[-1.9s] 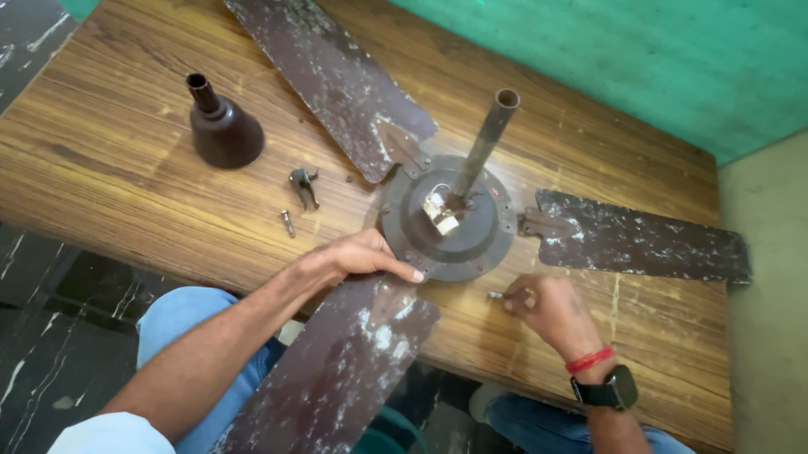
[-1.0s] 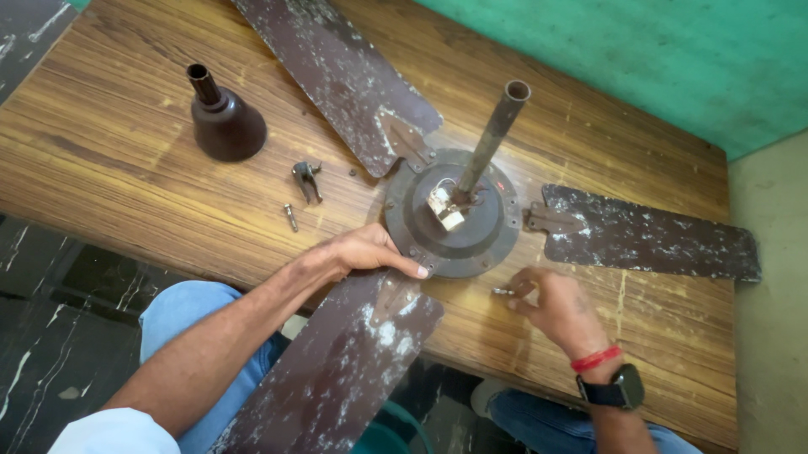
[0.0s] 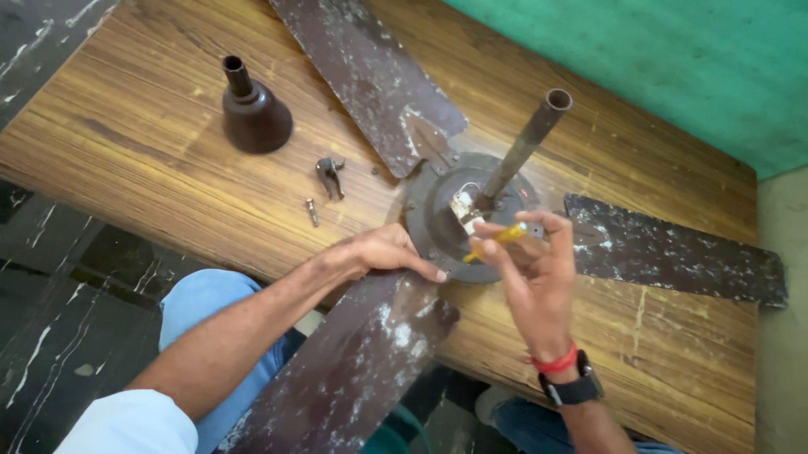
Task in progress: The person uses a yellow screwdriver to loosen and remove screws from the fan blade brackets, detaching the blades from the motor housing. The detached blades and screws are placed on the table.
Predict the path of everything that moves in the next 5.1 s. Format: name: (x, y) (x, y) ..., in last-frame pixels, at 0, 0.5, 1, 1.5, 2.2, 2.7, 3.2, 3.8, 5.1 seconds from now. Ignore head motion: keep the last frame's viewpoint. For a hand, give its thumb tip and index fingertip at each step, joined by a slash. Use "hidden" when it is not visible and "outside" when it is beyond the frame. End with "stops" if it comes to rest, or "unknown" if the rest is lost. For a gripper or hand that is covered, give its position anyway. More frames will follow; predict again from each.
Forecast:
yellow screwdriver: (497, 241) (466, 240) (461, 243) (453, 240) (444, 244) stops
left hand: (434, 282)/(425, 279) (436, 278)/(438, 274) (433, 277)/(440, 270) (434, 280)/(432, 274) (435, 282)/(437, 271) (435, 281)/(434, 275) stops
right hand: (491, 244)/(516, 214) (453, 245)/(475, 218) (449, 247)/(466, 219) (457, 248)/(457, 216) (448, 250)/(443, 223) (457, 250)/(455, 229) stops

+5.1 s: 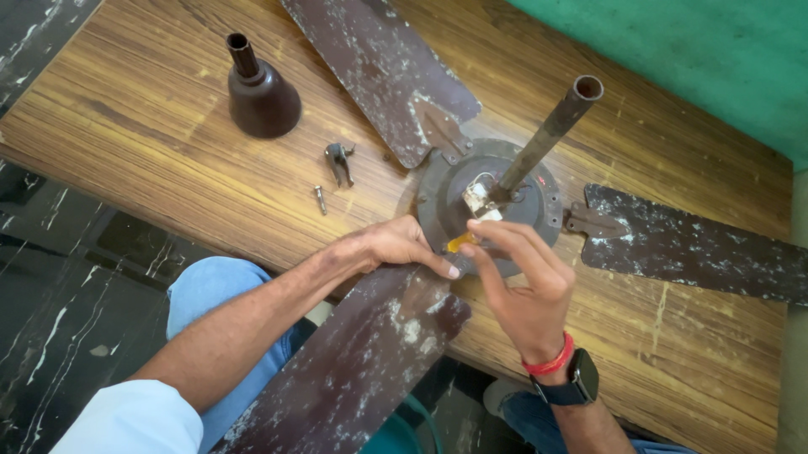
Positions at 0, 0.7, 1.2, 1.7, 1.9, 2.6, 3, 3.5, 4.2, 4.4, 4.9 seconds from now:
yellow screwdriver: (461, 241) (462, 242) (464, 240) (462, 242) (464, 239) (461, 242) (465, 238) (467, 239) (495, 239) (510, 249) (545, 273)
left hand: (445, 277)/(441, 271) (446, 276)/(434, 274) (446, 277)/(441, 270) (446, 275)/(442, 270) (445, 276)/(438, 273) (447, 276)/(439, 272) (448, 277)/(439, 273) (449, 278)/(443, 269) (444, 275)/(449, 232) (444, 262)/(449, 221) (439, 251)/(444, 239)
right hand: (472, 247)/(474, 221) (472, 248)/(474, 221) (474, 246)/(476, 222) (469, 249)/(474, 224) (472, 247)/(475, 220) (469, 248)/(471, 222) (473, 246)/(476, 219) (474, 244)/(479, 221) (506, 247)/(522, 226) (523, 256)/(541, 234) (560, 278)/(588, 251)

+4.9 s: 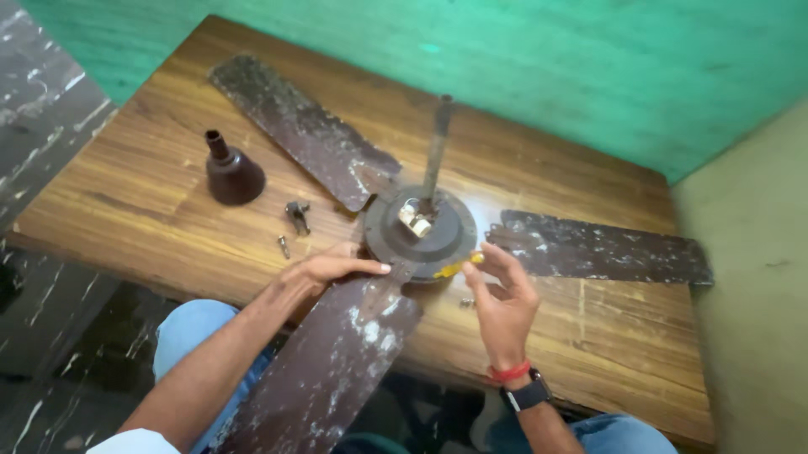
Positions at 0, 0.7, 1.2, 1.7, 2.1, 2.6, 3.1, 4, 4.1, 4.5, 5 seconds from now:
yellow screwdriver: (456, 266) (448, 271) (458, 274) (463, 271) (462, 277) (461, 275) (442, 256) (416, 234) stops
left hand: (384, 271)/(391, 265) (388, 270)/(391, 272) (389, 271)/(384, 280) (394, 268)/(391, 272) (396, 270)/(396, 262) (395, 280)/(389, 271) (397, 272)/(412, 258) (400, 273)/(410, 264) (401, 274)/(411, 256) (401, 272)/(414, 255) (401, 270)/(413, 262)
right hand: (467, 268)/(482, 244) (457, 267)/(464, 243) (464, 261)/(468, 243) (473, 260)/(476, 242) (474, 263)/(478, 246) (468, 264)/(475, 246) (455, 257)/(463, 235) (425, 241)/(430, 215) stops

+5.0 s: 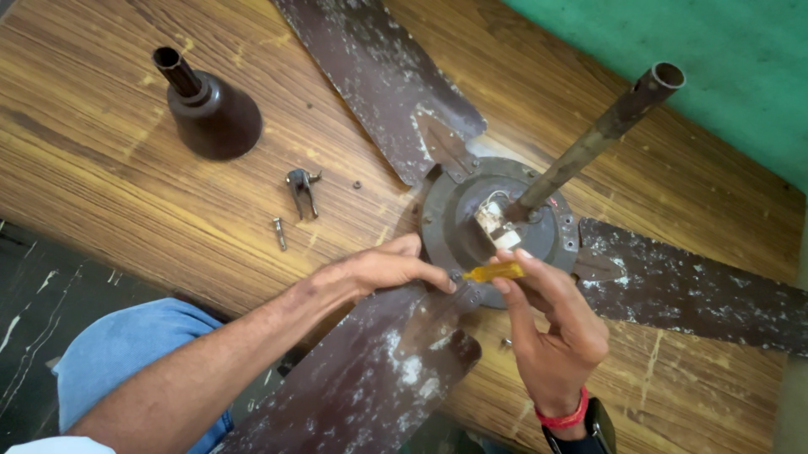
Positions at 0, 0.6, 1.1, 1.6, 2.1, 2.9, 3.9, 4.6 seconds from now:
right hand: (505, 281)/(523, 247) (496, 285)/(512, 256) (499, 286)/(515, 261) (498, 285)/(513, 260) (498, 284)/(513, 260) (505, 281)/(518, 262) stops

